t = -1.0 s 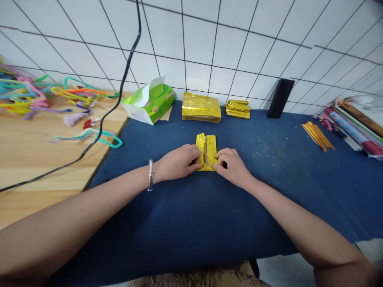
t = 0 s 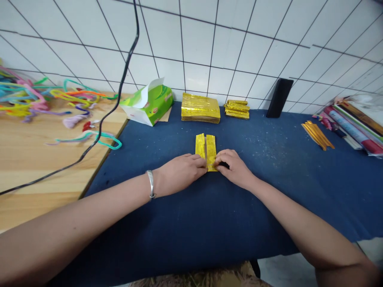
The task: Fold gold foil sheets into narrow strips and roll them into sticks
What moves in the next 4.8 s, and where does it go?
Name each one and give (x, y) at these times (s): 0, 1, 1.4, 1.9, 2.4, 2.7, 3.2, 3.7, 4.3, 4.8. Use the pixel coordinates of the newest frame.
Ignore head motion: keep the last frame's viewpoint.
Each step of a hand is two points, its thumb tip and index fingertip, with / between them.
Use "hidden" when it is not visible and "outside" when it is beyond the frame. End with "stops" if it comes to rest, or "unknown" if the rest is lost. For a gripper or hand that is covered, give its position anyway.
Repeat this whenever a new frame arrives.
left hand: (199, 175)/(207, 174) (199, 182)/(206, 173) (198, 183)/(204, 173) (200, 182)/(203, 176) (199, 182)/(199, 179) (199, 182)/(202, 177) (199, 181)/(201, 176) (199, 180)/(204, 172) stops
right hand: (220, 166)/(216, 165) (221, 179)/(213, 174) (221, 180)/(214, 173) (220, 180)/(214, 173) (219, 179)/(213, 172) (219, 180)/(212, 172) (219, 180)/(212, 172) (221, 179)/(213, 174) stops

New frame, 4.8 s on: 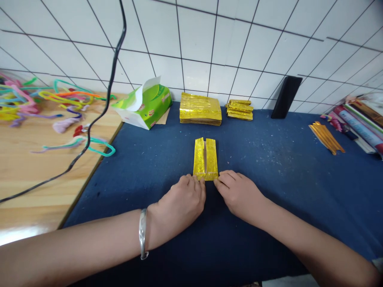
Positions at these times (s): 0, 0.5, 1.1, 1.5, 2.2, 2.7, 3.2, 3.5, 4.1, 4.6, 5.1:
folded gold foil sheet: (206, 159) (215, 161) (217, 163) (216, 162) (216, 160) (213, 169) (212, 170) (211, 171) (208, 171) (207, 168) (209, 165)
left hand: (196, 193)/(204, 182) (204, 185)/(201, 177) (202, 171)/(204, 160) (200, 170)/(204, 159) (200, 168)/(206, 155) (197, 168)/(208, 162) (195, 165)/(205, 162) (197, 167)/(208, 162) (197, 169)/(205, 164) (203, 197)/(204, 179) (206, 183)/(203, 185)
right hand: (223, 189)/(216, 185) (220, 192)/(211, 191) (234, 165)/(230, 151) (231, 170)/(228, 150) (236, 166)/(229, 160) (224, 184)/(218, 180) (229, 182)/(219, 178) (222, 188)/(213, 185) (218, 189)/(210, 185) (219, 181)/(214, 182) (217, 182)/(214, 182)

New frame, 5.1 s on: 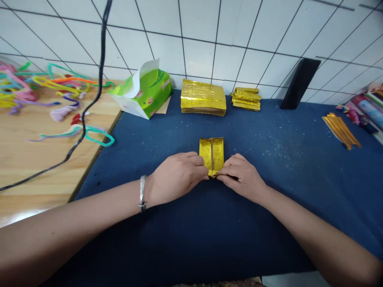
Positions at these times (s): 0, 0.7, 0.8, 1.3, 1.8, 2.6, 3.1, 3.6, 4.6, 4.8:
folded gold foil sheet: (212, 158) (213, 157) (213, 158) (214, 157) (214, 157) (205, 154) (205, 153) (207, 160) (213, 156) (213, 156)
left hand: (208, 177)/(205, 179) (206, 172)/(204, 171) (206, 172)/(203, 170) (205, 185)/(211, 183) (200, 197)/(213, 185) (208, 196)/(209, 192) (188, 142)/(196, 140) (193, 151)/(206, 145) (200, 165)/(205, 153) (201, 167)/(205, 153)
right hand: (220, 176)/(216, 176) (221, 172)/(219, 169) (221, 173)/(219, 169) (226, 174)/(222, 173) (223, 186)/(214, 175) (229, 176)/(222, 167) (226, 176)/(221, 164) (221, 180)/(214, 170) (233, 167)/(227, 165) (234, 164)/(226, 161)

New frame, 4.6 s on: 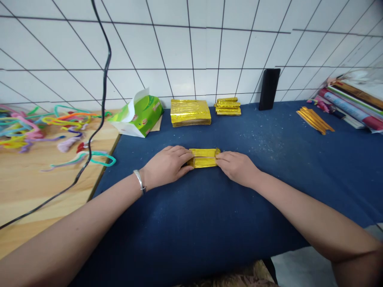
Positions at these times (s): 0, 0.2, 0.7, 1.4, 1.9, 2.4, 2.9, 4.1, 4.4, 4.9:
folded gold foil sheet: (203, 158) (203, 158) (195, 148) (192, 146) stops
left hand: (193, 167)/(196, 157) (194, 169)/(197, 157) (179, 157)/(188, 153) (177, 155)/(186, 152) (176, 156)/(185, 153) (177, 155)/(182, 156) (179, 155)/(183, 155) (179, 153)/(176, 155) (179, 154)/(175, 155) (178, 154)/(182, 156)
right hand: (222, 164)/(217, 164) (222, 162)/(216, 161) (213, 152)/(207, 153) (209, 151)/(200, 150) (208, 151)/(200, 150) (207, 151)/(202, 151) (207, 148)/(206, 151) (207, 148)/(209, 150) (208, 149)/(208, 149) (207, 149)/(203, 150)

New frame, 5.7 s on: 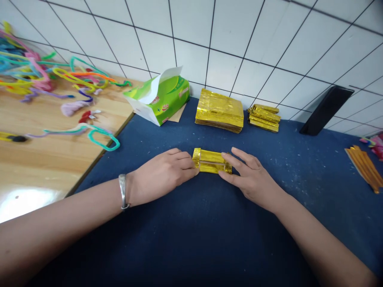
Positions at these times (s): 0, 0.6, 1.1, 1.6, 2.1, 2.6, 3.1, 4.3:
folded gold foil sheet: (212, 162) (212, 161) (212, 161) (213, 160) (212, 160) (213, 163) (214, 164) (213, 170)
left hand: (191, 174)/(199, 175) (190, 174)/(198, 173) (189, 164)/(197, 166) (192, 167)/(199, 166) (193, 167)/(196, 166) (195, 166)/(198, 164) (197, 159)/(197, 162) (195, 169)/(195, 170)
right hand: (236, 176)/(220, 176) (241, 179)/(230, 178) (231, 176)/(227, 173) (235, 171)/(228, 170) (233, 172)/(228, 170) (236, 169)/(232, 169) (235, 163)/(230, 164) (232, 168)/(228, 165)

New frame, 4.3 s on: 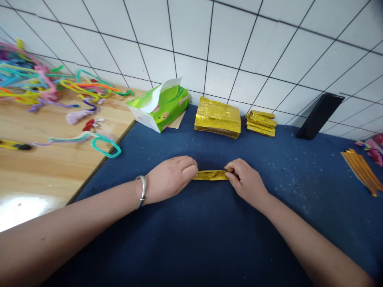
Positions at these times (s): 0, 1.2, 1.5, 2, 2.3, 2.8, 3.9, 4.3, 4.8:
left hand: (194, 174)/(194, 175) (194, 168)/(191, 174) (195, 168)/(188, 170) (194, 179)/(210, 178) (199, 193)/(215, 185) unknown
right hand: (230, 173)/(226, 170) (230, 172)/(225, 174) (229, 172)/(225, 174) (229, 172)/(225, 173) (229, 171)/(225, 173) (229, 170)/(224, 171) (207, 201)/(209, 172) (211, 200)/(216, 174) (212, 199)/(218, 174)

